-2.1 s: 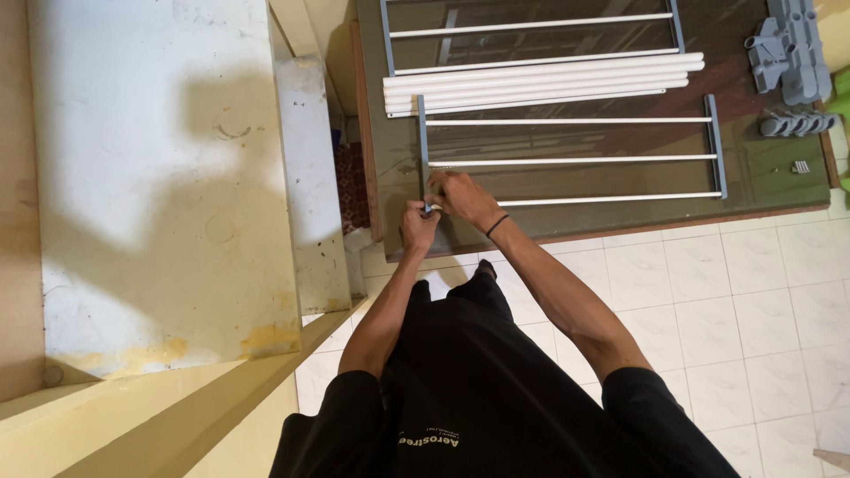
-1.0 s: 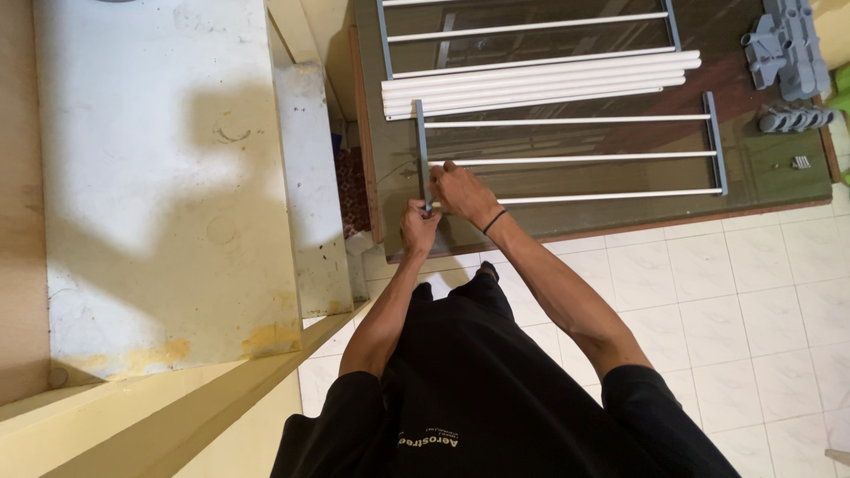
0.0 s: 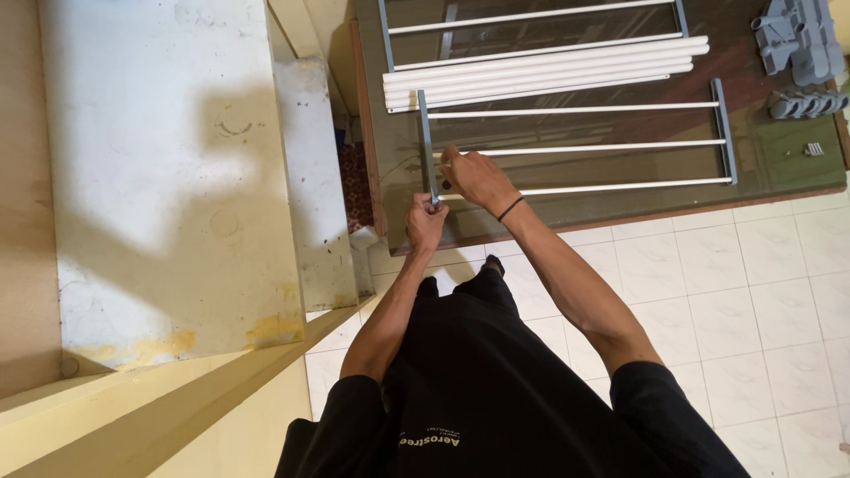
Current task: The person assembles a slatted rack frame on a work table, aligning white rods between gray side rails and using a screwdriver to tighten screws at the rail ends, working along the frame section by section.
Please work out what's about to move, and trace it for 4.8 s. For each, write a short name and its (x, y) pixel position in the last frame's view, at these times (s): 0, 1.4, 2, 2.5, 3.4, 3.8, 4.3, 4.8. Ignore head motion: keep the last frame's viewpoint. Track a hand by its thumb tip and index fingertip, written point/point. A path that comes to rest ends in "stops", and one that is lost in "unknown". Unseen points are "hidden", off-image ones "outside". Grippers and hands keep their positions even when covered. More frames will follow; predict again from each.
black-handled screwdriver: (442, 173) (523, 201) (577, 223) (661, 227) (743, 191) (769, 187) (740, 172) (740, 172)
gray side rail: (428, 149) (418, 165) (440, 173) stops
left hand: (445, 205)/(432, 199) (427, 223)/(418, 221) (530, 224)/(530, 224) (616, 234)/(627, 223) (726, 190)/(726, 185) (772, 167)/(769, 163) (786, 167)/(788, 161) (786, 172)/(789, 169)
right hand: (446, 175)/(449, 161) (528, 209)/(526, 198) (587, 232)/(582, 221) (665, 239)/(659, 229) (744, 200)/(743, 194) (768, 185)/(770, 179) (797, 170)/(797, 166) (805, 169)/(805, 165)

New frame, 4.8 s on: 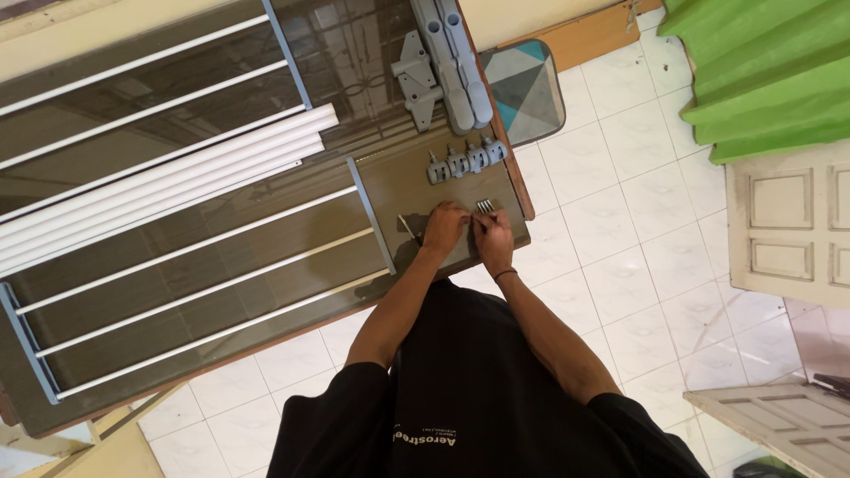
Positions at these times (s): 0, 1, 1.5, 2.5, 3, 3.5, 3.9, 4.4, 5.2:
black-handled screwdriver: (412, 232) (412, 232) (412, 232) (428, 223) (430, 187) stops
gray side rail: (371, 215) (371, 215) (371, 215) (371, 215) (371, 215) (371, 215) (371, 215) (371, 215) (370, 177)
thin white rod: (228, 331) (228, 331) (228, 331) (228, 331) (228, 331) (228, 331) (228, 331) (228, 331) (227, 314)
left hand: (465, 221)/(468, 216) (469, 217)/(471, 211) (470, 218)/(469, 213) (400, 270)/(397, 257) (398, 267)/(398, 252) (361, 323)/(356, 302) (350, 334)/(346, 318) (372, 312)/(372, 299) (391, 242)/(385, 237)
right hand: (474, 220)/(475, 215) (478, 219)/(477, 214) (478, 216)/(480, 210) (430, 243)/(428, 226) (432, 255)/(431, 242) (426, 291)/(421, 260) (416, 284)/(419, 250) (398, 259)/(409, 237) (389, 193)/(391, 207)

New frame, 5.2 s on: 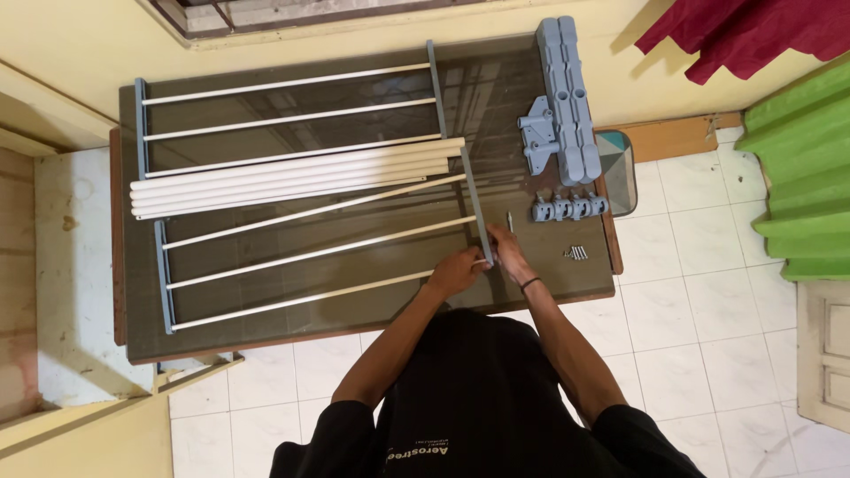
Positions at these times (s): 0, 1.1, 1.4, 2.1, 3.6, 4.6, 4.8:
gray side rail: (477, 207) (477, 183) (476, 182) (475, 182) (482, 199) stops
thin white rod: (332, 293) (335, 274) (333, 273) (331, 277) (327, 292) stops
left hand: (488, 265)/(480, 261) (495, 249)/(485, 239) (494, 248)/(486, 240) (486, 246)/(482, 241) (476, 219)/(470, 207) (483, 216)/(478, 206) (482, 217)/(479, 207)
right hand: (490, 224)/(488, 238) (487, 194)/(479, 212) (486, 193)/(479, 211) (485, 190)/(477, 208) (492, 203)/(484, 214) (493, 185)/(477, 195) (491, 187)/(475, 201)

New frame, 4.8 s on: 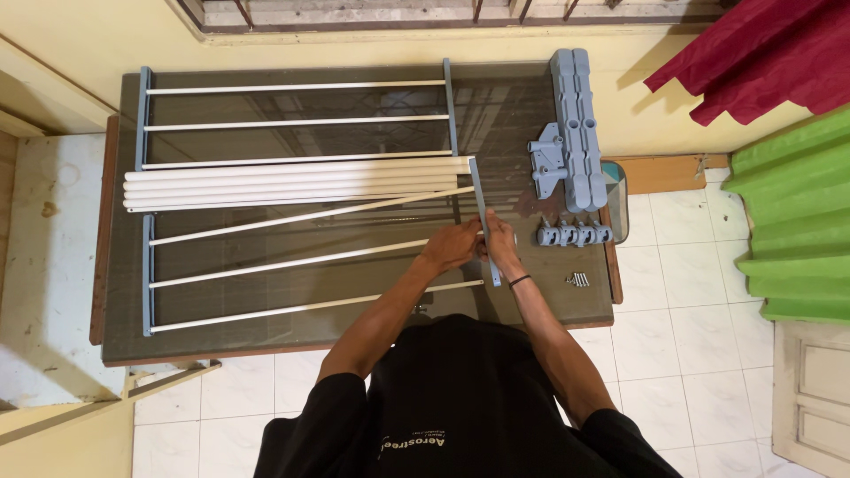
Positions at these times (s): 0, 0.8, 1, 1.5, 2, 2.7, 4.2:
left hand: (479, 238)/(476, 228) (475, 239)/(477, 231) (469, 242)/(479, 228) (471, 237)/(478, 233) (470, 240)/(472, 239) (460, 202)/(460, 188) (462, 198)/(463, 195)

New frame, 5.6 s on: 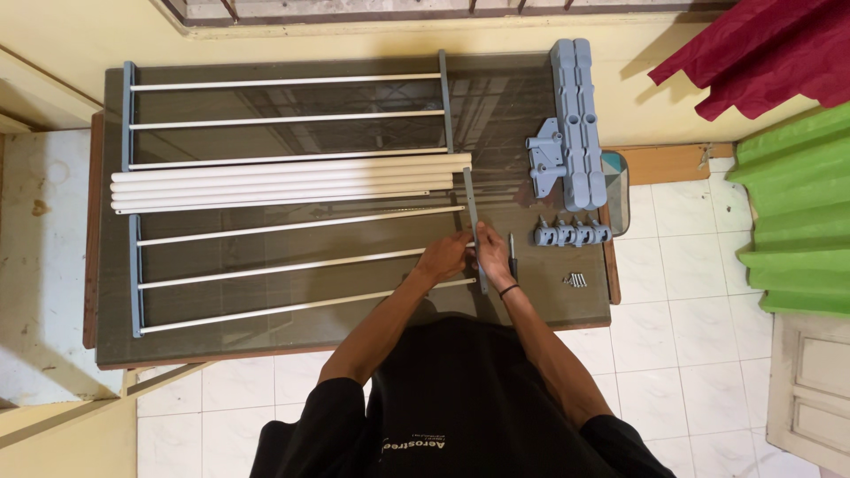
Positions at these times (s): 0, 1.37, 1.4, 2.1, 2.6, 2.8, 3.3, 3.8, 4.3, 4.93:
right hand: (479, 224)/(468, 228) (481, 228)/(471, 246) (481, 228)/(471, 246) (479, 233)/(478, 239) stops

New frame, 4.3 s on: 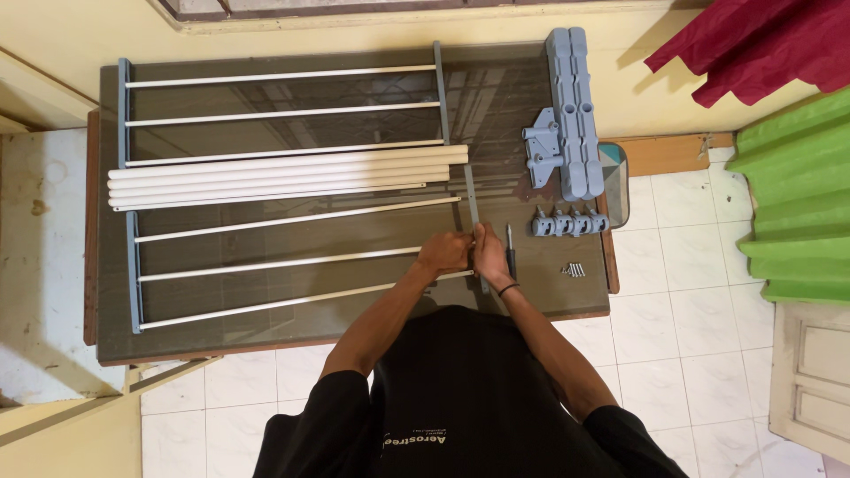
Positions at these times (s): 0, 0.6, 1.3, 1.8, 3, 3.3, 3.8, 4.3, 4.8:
gray side rail: (474, 227) (477, 230) (484, 229) (485, 224) (507, 221) stops
gray side rail: (134, 271) (134, 271) (134, 271) (134, 271) (134, 271) (134, 271) (106, 276) (103, 271) (100, 264)
thin white rod: (307, 262) (307, 261) (310, 263) (308, 260) (319, 262) (319, 262) (301, 269) (282, 264) (282, 258)
left hand: (470, 248)/(469, 245) (474, 248)/(474, 246) (477, 252)/(471, 246) (457, 252)/(468, 242) (397, 285)/(394, 283) (359, 287)/(359, 285) (213, 292)/(199, 285) (198, 278)/(182, 265) (196, 282)/(181, 261)
right hand: (479, 225)/(476, 237) (483, 225)/(477, 235) (490, 225)/(488, 236) (483, 243)/(496, 223) (462, 263)/(464, 248) (421, 263)/(420, 248) (304, 270)/(300, 253) (292, 261)/(286, 255) (295, 257)/(287, 252)

